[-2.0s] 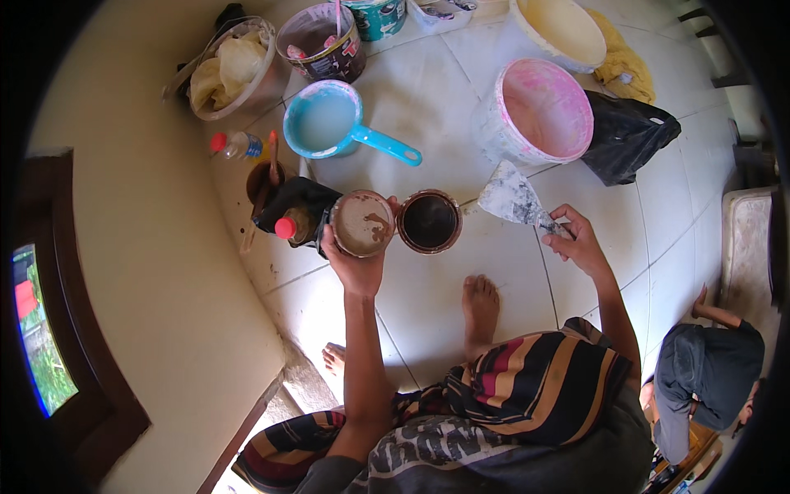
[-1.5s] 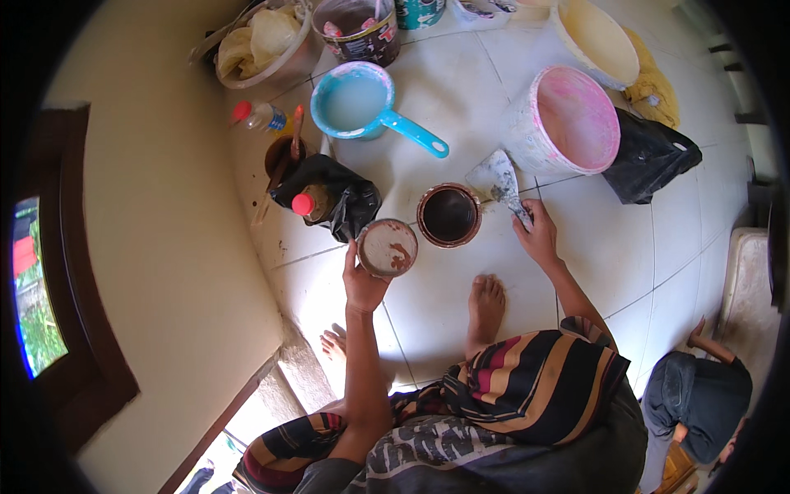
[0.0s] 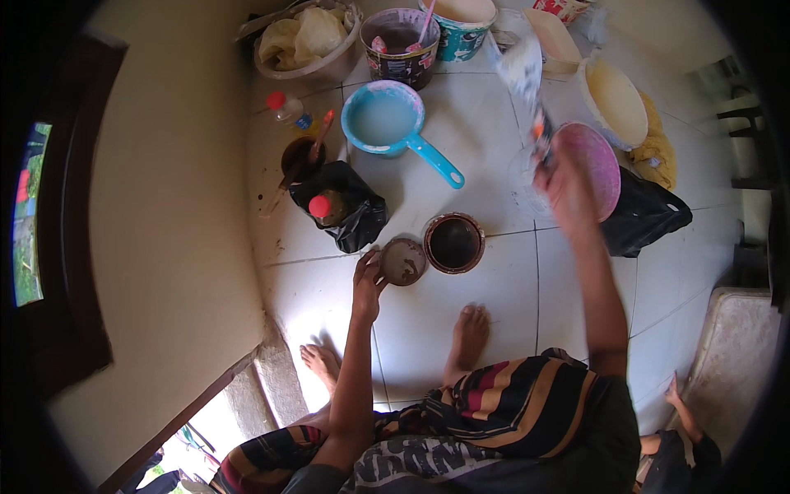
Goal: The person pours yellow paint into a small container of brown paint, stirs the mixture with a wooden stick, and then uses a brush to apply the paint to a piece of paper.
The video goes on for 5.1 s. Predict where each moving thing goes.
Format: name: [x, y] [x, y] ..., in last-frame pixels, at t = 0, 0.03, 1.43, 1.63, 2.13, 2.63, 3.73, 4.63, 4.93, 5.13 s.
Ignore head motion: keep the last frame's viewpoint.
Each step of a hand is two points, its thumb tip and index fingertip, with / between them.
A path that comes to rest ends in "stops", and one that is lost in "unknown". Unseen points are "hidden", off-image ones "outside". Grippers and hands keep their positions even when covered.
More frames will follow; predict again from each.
round paint can lid: [402, 262] [403, 261] [305, 234] stops
paint-stained putty knife: [527, 84] [529, 66] [519, 50] stops
small plastic bottle of yellow liquid: [294, 114] [294, 114] [294, 114] [306, 116] [229, 123] [410, 304] [406, 268] stops
red bottle cap: [275, 100] [275, 100] [275, 100] [292, 96] [229, 96] [418, 329] [572, 240] [581, 232] stops
left hand: [376, 264]/[378, 249] [374, 264]/[375, 249] [241, 218]/[245, 216] [241, 206]/[249, 205] [305, 198]/[219, 178] [430, 332]/[435, 289] [415, 287]/[411, 255] [420, 282]/[409, 255] stops
right hand: [560, 134]/[541, 134] [562, 114]/[544, 116] [327, 98]/[339, 82] [293, 103]/[298, 88] [227, 119]/[257, 75] [412, 343]/[430, 321] [554, 253]/[577, 221] stops

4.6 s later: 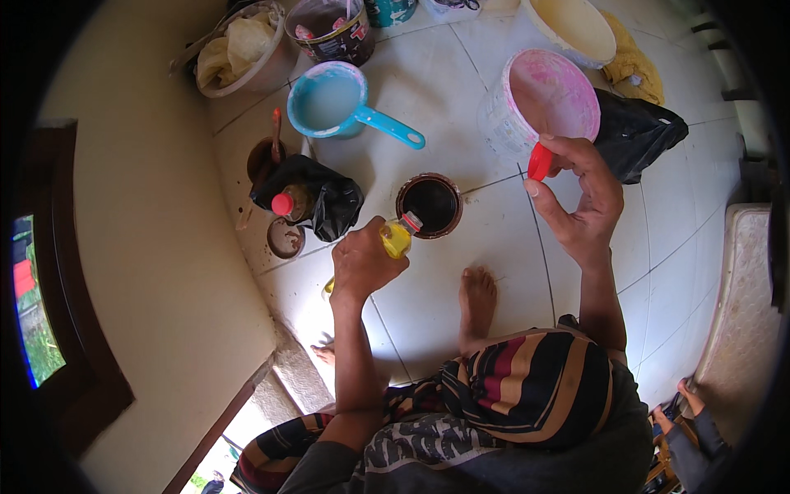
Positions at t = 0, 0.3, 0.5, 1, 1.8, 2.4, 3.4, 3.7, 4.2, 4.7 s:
small plastic bottle of yellow liquid: [388, 243] [390, 245] [390, 244] [393, 245] [394, 243] [395, 245] [397, 237] [403, 240] [407, 289] [322, 254]
red bottle cap: [539, 162] [536, 164] [536, 165] [536, 164] [481, 179] [459, 193] [448, 191] [429, 219] [414, 290] [320, 232]
left hand: [402, 257]/[385, 232] [402, 257]/[386, 236] [404, 257]/[386, 237] [406, 258]/[389, 239] [406, 255]/[388, 237] [408, 258]/[390, 241] [423, 249]/[396, 220] [431, 258]/[406, 222] [424, 327]/[443, 273] [363, 250]/[335, 221]
right hand: [525, 182]/[543, 141] [523, 186]/[539, 143] [522, 187]/[538, 144] [520, 186]/[537, 143] [480, 196]/[475, 166] [462, 206]/[451, 182] [454, 206]/[442, 181] [446, 227]/[425, 210] [440, 292]/[419, 281] [330, 224]/[368, 208]

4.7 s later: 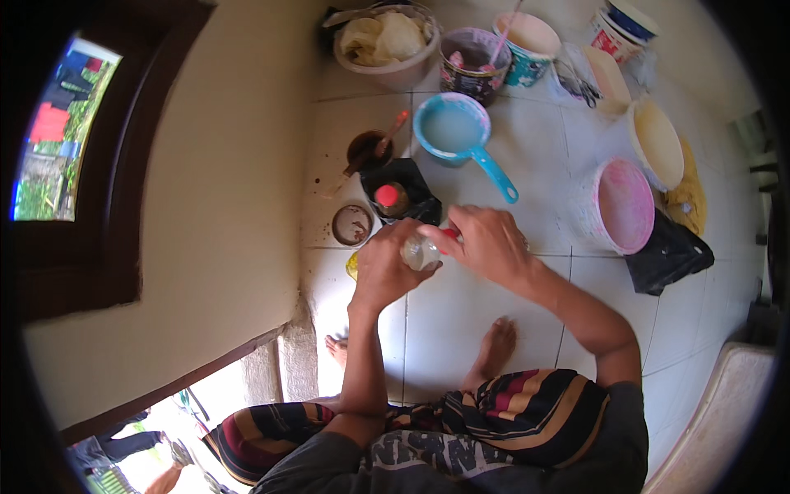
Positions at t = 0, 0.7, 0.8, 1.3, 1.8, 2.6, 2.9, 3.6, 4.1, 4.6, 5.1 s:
small plastic bottle of yellow liquid: [407, 254] [296, 194] [291, 194] [303, 183] stops
red bottle cap: [449, 235] [281, 195] [277, 191] [281, 174] stops
wooden stirring stick: [346, 177] [353, 131] [353, 127] [386, 131] [505, 159] [510, 250] [505, 257] [510, 255] [515, 245] [521, 253] [512, 261]
black plastic bag: [405, 194] [405, 194] [405, 194] [405, 194] [405, 194] [405, 194] [405, 194] [401, 208] [402, 209] [402, 215] [402, 229]
large red-capped bottle of yellowish liquid: [391, 200] [391, 200] [391, 200] [391, 200] [391, 200] [391, 200] [391, 200] [374, 208] [380, 196] [380, 196] [383, 230]
left hand: [433, 266]/[420, 232] [320, 190]/[292, 181] [318, 185]/[289, 176] [316, 200]/[279, 199] [316, 197]/[301, 183] [350, 202]/[347, 188] [387, 216]/[375, 186] [384, 222]/[373, 193] [423, 240]/[387, 211] [394, 248]/[394, 240] [405, 248]/[381, 240]
right hand: [428, 232]/[462, 233] [350, 154]/[347, 148] [353, 140]/[351, 135] [388, 129]/[388, 126] [572, 153]/[551, 150] [516, 254]/[515, 244] [506, 266]/[507, 258] [515, 260]/[511, 251] [517, 251]/[518, 243] [519, 257]/[520, 249] [510, 266]/[509, 256]

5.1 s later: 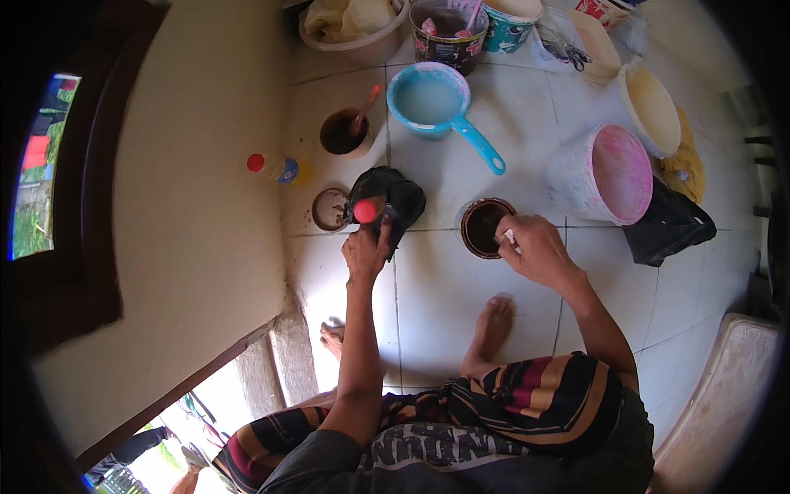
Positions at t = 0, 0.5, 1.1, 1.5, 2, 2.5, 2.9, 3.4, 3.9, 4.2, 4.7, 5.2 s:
wooden stirring stick: [507, 237] [499, 229] [506, 221] [512, 222] [520, 231] [504, 233] [505, 230] [513, 223] [510, 234] [517, 225] stops
large red-capped bottle of yellowish liquid: [370, 210] [383, 184] [368, 178] stops
small metal tin: [387, 216] [387, 216] [387, 216] [387, 216] [387, 216] [376, 225] [364, 223] [352, 223] [385, 225] [449, 251] [420, 253] [409, 251]
left hand: [395, 227]/[370, 220] [396, 197]/[368, 179] [375, 218]/[355, 205] [392, 233]/[382, 202] [388, 226]/[364, 203] [389, 232]/[370, 204] [382, 232]/[357, 207] [379, 227]/[345, 199] [418, 233]/[378, 199] [463, 265]/[448, 230] [420, 271]/[420, 234] [409, 267]/[408, 237]
right hand: [506, 242]/[503, 232] [504, 232]/[501, 224] [508, 228]/[508, 220] [514, 228]/[516, 220] [516, 233]/[517, 225] [502, 238]/[502, 230] [508, 234]/[510, 227] [513, 222]/[514, 215] [510, 229]/[512, 223] [519, 221]/[520, 217] [517, 220]/[521, 214] [586, 38]/[600, 33]

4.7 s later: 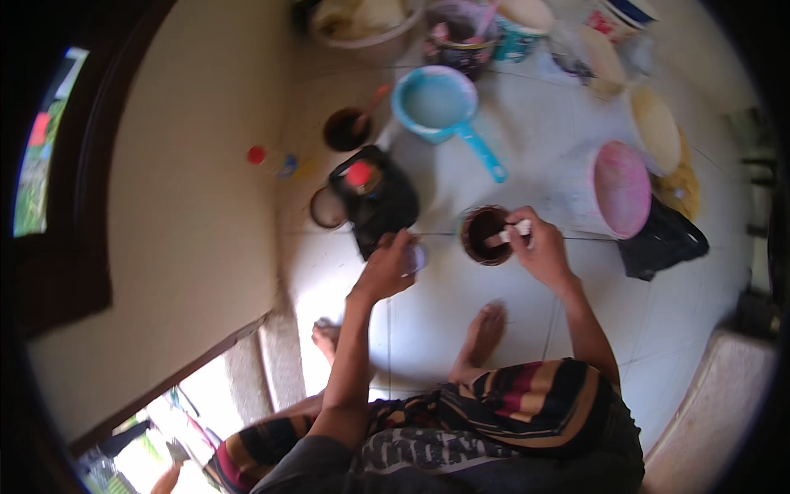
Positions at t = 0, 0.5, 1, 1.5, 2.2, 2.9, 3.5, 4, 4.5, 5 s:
paint-stained putty knife: [568, 59] [568, 59] [570, 59] [532, 244] [444, 275] [441, 271] [438, 287] [453, 304] [464, 315] [470, 307]
small metal tin: [411, 258] [399, 256] [399, 257] [407, 253] [399, 265] [406, 268] [406, 287] [376, 294] [392, 303] [399, 303]
left hand: [410, 276]/[412, 239] [400, 271]/[399, 242] [406, 280]/[397, 218] [405, 271]/[411, 228] [401, 286]/[409, 250] [416, 285]/[404, 251] [407, 303]/[406, 271] [370, 314]/[370, 287] [371, 319]/[387, 322] [385, 318]/[398, 309]
right hand: [509, 227]/[514, 221] [586, 48]/[600, 44] [585, 70]/[589, 61] [558, 284]/[542, 239] [463, 304]/[462, 278] [459, 303]/[456, 271] [456, 309]/[452, 293] [479, 325]/[471, 308] [488, 332]/[481, 317] [489, 331]/[483, 303]

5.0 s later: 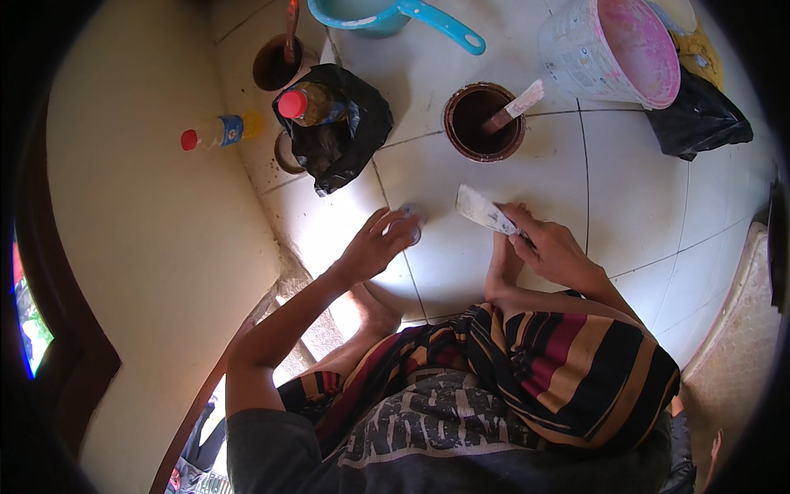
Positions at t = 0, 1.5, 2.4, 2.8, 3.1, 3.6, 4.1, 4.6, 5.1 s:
paint-stained putty knife: [489, 212] [473, 212] [465, 210] [425, 199] [462, 204] [469, 202] [458, 204] [455, 206] [463, 199]
small metal tin: [409, 224] [418, 211] [428, 213] [429, 215] [423, 218] [416, 219] stops
left hand: [398, 244]/[409, 231] [434, 228]/[409, 195] [448, 221]/[410, 201] [449, 224]/[416, 200] [436, 233]/[417, 204] [425, 234]/[412, 204] [422, 239]/[407, 210] [417, 239]/[407, 207] [423, 236]/[408, 206]
right hand: [517, 239]/[503, 206] [502, 242]/[488, 192] [500, 238]/[475, 190] [492, 239]/[446, 194] [491, 223]/[464, 178] [495, 219]/[476, 173] [482, 220]/[462, 175] [485, 224]/[463, 178] [490, 216]/[475, 172]

